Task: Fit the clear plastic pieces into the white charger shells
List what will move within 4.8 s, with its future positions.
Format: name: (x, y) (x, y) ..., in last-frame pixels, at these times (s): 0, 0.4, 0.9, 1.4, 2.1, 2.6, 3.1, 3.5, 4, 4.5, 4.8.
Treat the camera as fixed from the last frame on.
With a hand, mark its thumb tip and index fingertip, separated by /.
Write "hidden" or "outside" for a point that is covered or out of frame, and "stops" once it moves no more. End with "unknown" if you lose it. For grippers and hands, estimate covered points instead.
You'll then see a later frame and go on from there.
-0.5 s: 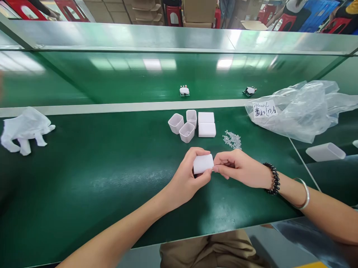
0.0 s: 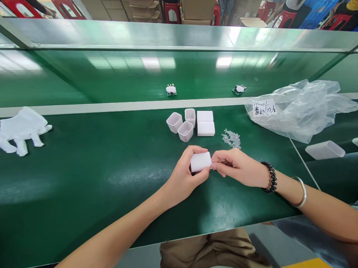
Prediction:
white charger shell: (201, 162) (199, 161) (195, 165) (168, 196) (185, 166) hidden (162, 249) (182, 191) (167, 166) (161, 164) (161, 165)
left hand: (209, 167)/(207, 155) (206, 166)/(204, 155) (210, 167)/(204, 155) (215, 178)/(204, 156) (195, 153)/(196, 143) (202, 169)/(205, 158) (206, 177)/(208, 158) (203, 169)/(203, 153) (194, 165)/(191, 151) stops
right hand: (211, 166)/(218, 173) (210, 165)/(215, 172) (208, 165)/(217, 173) (213, 171)/(211, 172) (219, 160)/(221, 157) unknown

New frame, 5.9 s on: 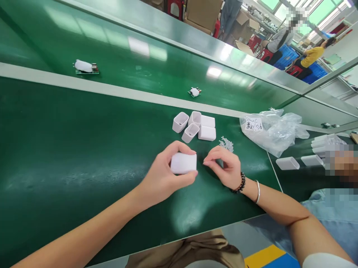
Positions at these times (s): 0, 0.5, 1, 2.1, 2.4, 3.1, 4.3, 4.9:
white charger shell: (183, 164) (170, 77) (111, 73) stops
white charger shell: (190, 132) (190, 132) (189, 131) (184, 154) (187, 152) (187, 155) (187, 158) (186, 158)
left hand: (195, 172)/(190, 158) (181, 93)/(165, 75) (201, 138)/(192, 129) (194, 167)/(191, 147) (199, 167)/(191, 148) (197, 167)/(192, 151) (197, 170)/(195, 153) (196, 170)/(195, 154)
right hand: (206, 162)/(205, 165) (199, 178)/(197, 181) (199, 179)/(198, 181) (199, 163)/(199, 166) (202, 159)/(200, 161) (200, 160)/(199, 163) (198, 166)/(198, 165) (198, 164)/(198, 162)

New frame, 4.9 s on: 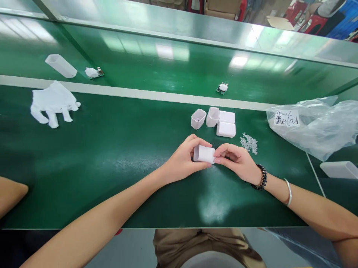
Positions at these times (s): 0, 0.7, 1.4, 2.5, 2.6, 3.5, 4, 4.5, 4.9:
white charger shell: (204, 154) (204, 155) (206, 159) (206, 163) (206, 164) (204, 166) (203, 167) (208, 163) (206, 160)
left hand: (213, 166)/(212, 150) (214, 167)/(212, 151) (214, 172)/(215, 155) (216, 175)/(218, 161) (214, 174)/(218, 162) unknown
right hand: (215, 161)/(215, 158) (217, 161)/(216, 164) (216, 167)/(218, 169) (218, 170)/(220, 173) (218, 170)/(220, 173) unknown

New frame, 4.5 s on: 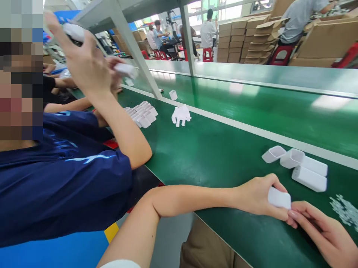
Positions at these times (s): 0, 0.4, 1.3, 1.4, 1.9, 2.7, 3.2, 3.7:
white charger shell: (279, 198) (283, 194) (283, 195) (283, 195) (280, 193) (282, 198) (280, 196) (280, 230)
left hand: (294, 225)/(281, 194) (287, 209)/(283, 192) (284, 208)/(282, 193) (285, 208)/(282, 192) (283, 207)/(281, 190) (284, 208)/(283, 193) (282, 209)/(280, 190) (285, 223)/(280, 214)
right hand: (289, 212)/(288, 216) (289, 209)/(288, 215) (286, 210)/(288, 216) (286, 209)/(287, 215) (286, 206)/(286, 213) (283, 203)/(286, 211) (284, 204)/(284, 211) (311, 228)/(309, 202)

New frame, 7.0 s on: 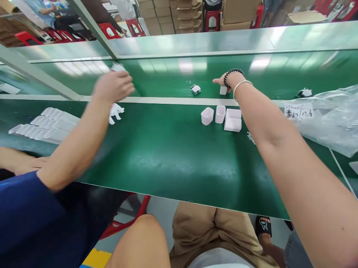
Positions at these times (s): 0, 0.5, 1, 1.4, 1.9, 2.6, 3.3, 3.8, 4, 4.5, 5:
white charger shell: (224, 89) (211, 85) stops
white charger shell: (207, 115) (207, 115) (207, 115) (198, 115) (197, 124) (195, 126) (206, 127) (211, 131) (212, 129) (214, 132) (213, 133)
right hand: (207, 63)/(214, 79) (227, 110)/(224, 96) (256, 127)/(254, 126) (252, 126)/(251, 127) (254, 121)/(252, 125) (258, 120)/(257, 124) (254, 123)/(253, 126) (222, 119)/(224, 125) (220, 122)/(222, 128) (223, 127)/(223, 131) (218, 133)/(225, 135)

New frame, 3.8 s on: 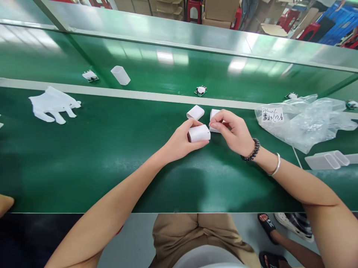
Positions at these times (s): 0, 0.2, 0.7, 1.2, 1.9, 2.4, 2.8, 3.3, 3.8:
left hand: (209, 142)/(204, 131) (210, 142)/(203, 130) (211, 145)/(204, 135) (206, 146)/(203, 133) (207, 145)/(204, 134) (209, 148)/(203, 135) (209, 146)/(204, 134) (210, 148)/(205, 136) (211, 145)/(203, 138)
right hand: (212, 122)/(213, 128) (210, 126)/(211, 131) (213, 131)/(213, 136) (208, 138)/(214, 139) (212, 141)/(217, 152) (213, 145)/(219, 155) (212, 142)/(219, 153) (211, 149)/(224, 152) (212, 147)/(220, 150)

